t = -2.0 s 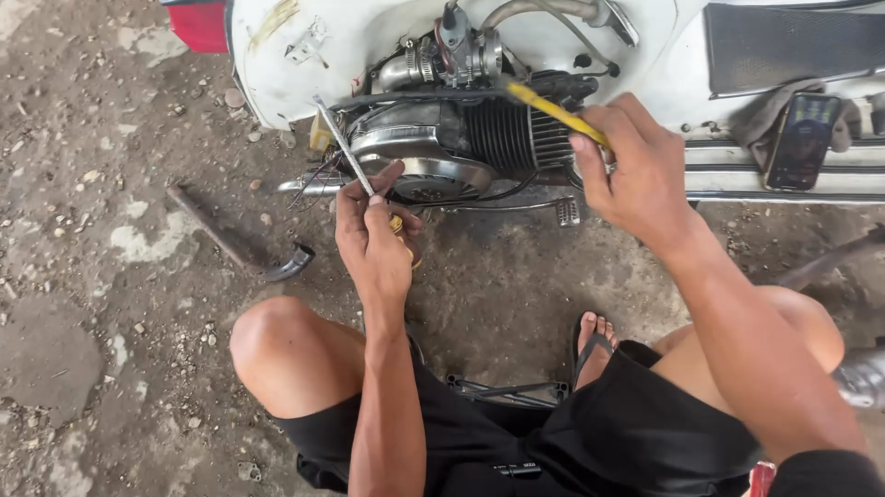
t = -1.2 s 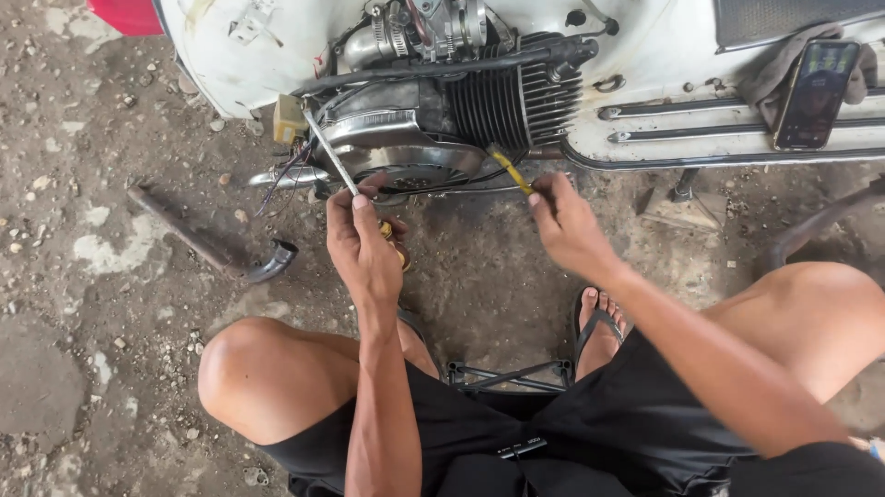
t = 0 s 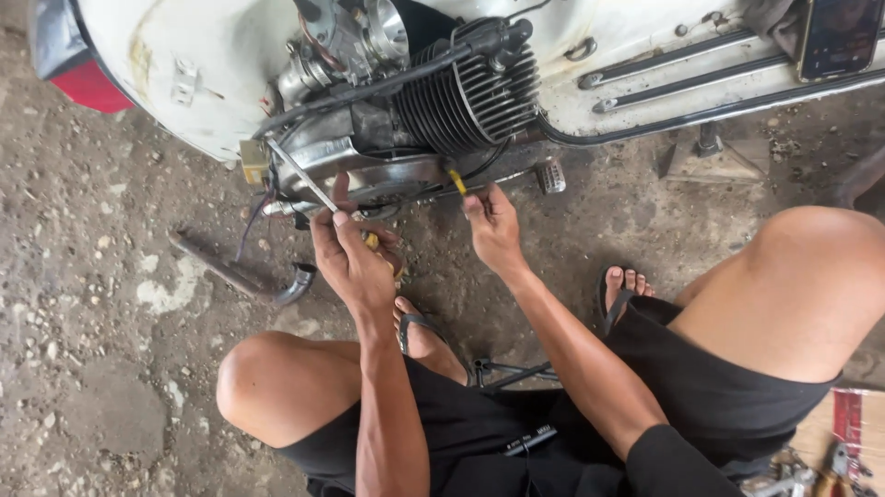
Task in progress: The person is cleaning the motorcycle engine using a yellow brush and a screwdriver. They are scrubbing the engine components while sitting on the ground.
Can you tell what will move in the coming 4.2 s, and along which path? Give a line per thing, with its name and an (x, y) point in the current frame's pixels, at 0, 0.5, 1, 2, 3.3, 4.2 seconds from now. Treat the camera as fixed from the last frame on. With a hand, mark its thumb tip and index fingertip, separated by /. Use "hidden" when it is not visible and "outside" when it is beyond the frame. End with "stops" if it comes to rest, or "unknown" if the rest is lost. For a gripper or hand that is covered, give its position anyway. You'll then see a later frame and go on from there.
screwdriver with brown and yellow handle: (333, 208) (332, 207) (331, 207) (327, 208) (314, 212) (297, 217)
left hand: (332, 216)/(355, 203) (330, 217)/(351, 202) (329, 213)/(351, 201) (325, 213)/(354, 203) (317, 220)/(338, 212) (303, 228)/(324, 217)

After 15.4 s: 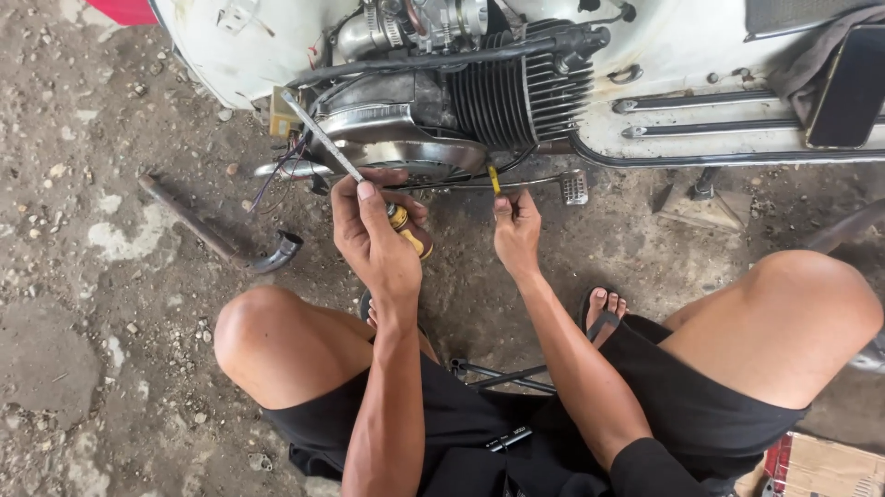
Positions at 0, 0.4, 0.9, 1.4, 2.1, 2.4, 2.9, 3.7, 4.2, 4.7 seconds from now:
screwdriver with brown and yellow handle: (357, 177) (351, 175) (348, 179) (350, 175) (352, 179) (349, 179) (347, 180) (354, 180) (356, 180) (328, 185)
left hand: (359, 187)/(382, 177) (357, 189)/(381, 180) (354, 193)/(376, 181) (354, 189)/(376, 178) (359, 191)/(381, 179) (355, 191)/(379, 177) (355, 192)/(376, 179) (358, 191)/(380, 180) (359, 191)/(380, 179) (333, 197)/(354, 183)

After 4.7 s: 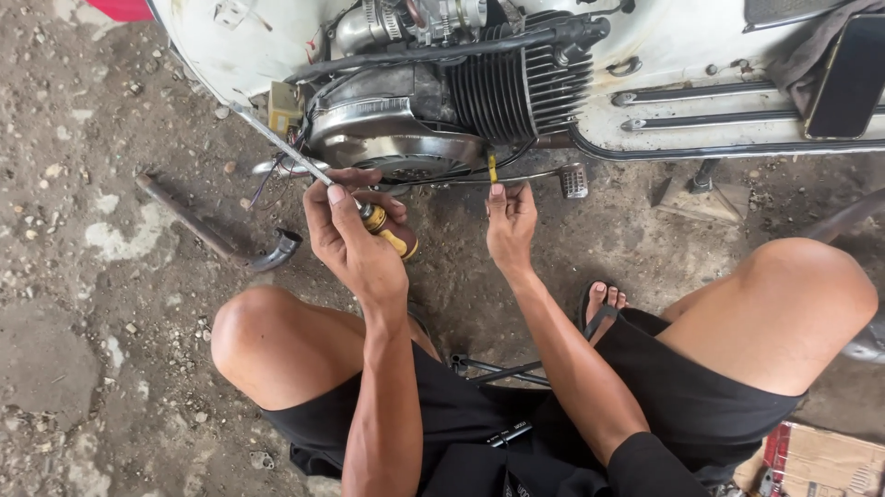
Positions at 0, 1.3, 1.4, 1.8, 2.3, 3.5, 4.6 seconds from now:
yellow-handled brush: (494, 174) (424, 159) (399, 159) (389, 157) (381, 159) (386, 162) (371, 156)
screwdriver with brown and yellow handle: (326, 179) (242, 239) (242, 240) (239, 234) (238, 241) (226, 247) (222, 253)
left hand: (332, 191)/(353, 177) (239, 243)/(249, 231) (238, 242)/(251, 229) (242, 240)/(256, 223) (237, 247)/(248, 231) (226, 254)/(238, 236) (218, 258)/(233, 241)
right hand: (498, 185)/(495, 197) (429, 173)/(451, 179) (399, 170)/(421, 175) (388, 167)/(418, 169) (387, 169)/(408, 175) (389, 171)/(408, 183) (376, 164)/(394, 175)

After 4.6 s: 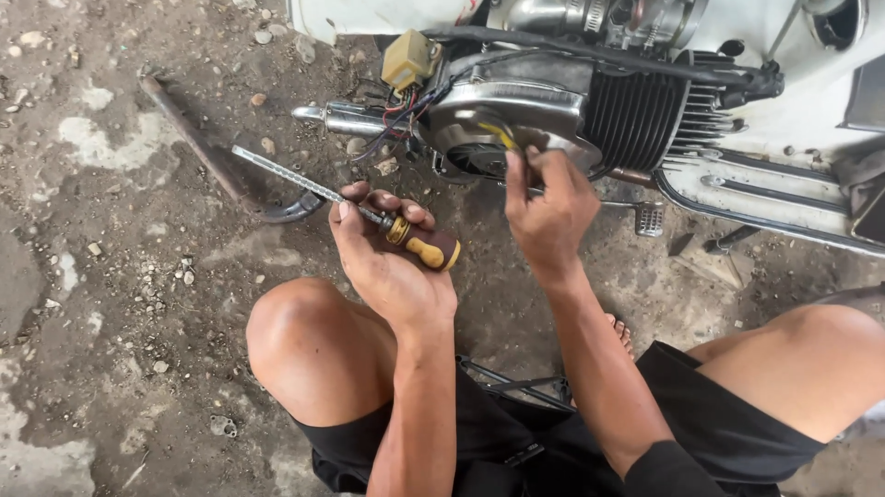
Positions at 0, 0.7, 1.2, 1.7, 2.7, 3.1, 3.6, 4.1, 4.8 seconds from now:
yellow-handled brush: (506, 142) (509, 147) (505, 146) (514, 154) (526, 156) stops
screwdriver with brown and yellow handle: (347, 204) (348, 201) (353, 201) (351, 200) (376, 171) (365, 183) (362, 193) (369, 189) (394, 186)
bundle of colored wires: (393, 124) (393, 124) (393, 124) (393, 124) (396, 123) (400, 134) (401, 136) (400, 134) (408, 135)
left hand: (344, 210)/(359, 194) (347, 207)/(364, 193) (353, 208)/(368, 194) (349, 206)/(366, 192) (376, 172)/(390, 154) (362, 181)/(376, 167) (369, 189)/(368, 177) (393, 168)/(379, 170) (413, 163)/(408, 161)
right hand: (511, 153)/(521, 168) (517, 156)/(525, 173) (513, 159)/(518, 176) (523, 165)/(526, 183) (533, 171)/(546, 185) stops

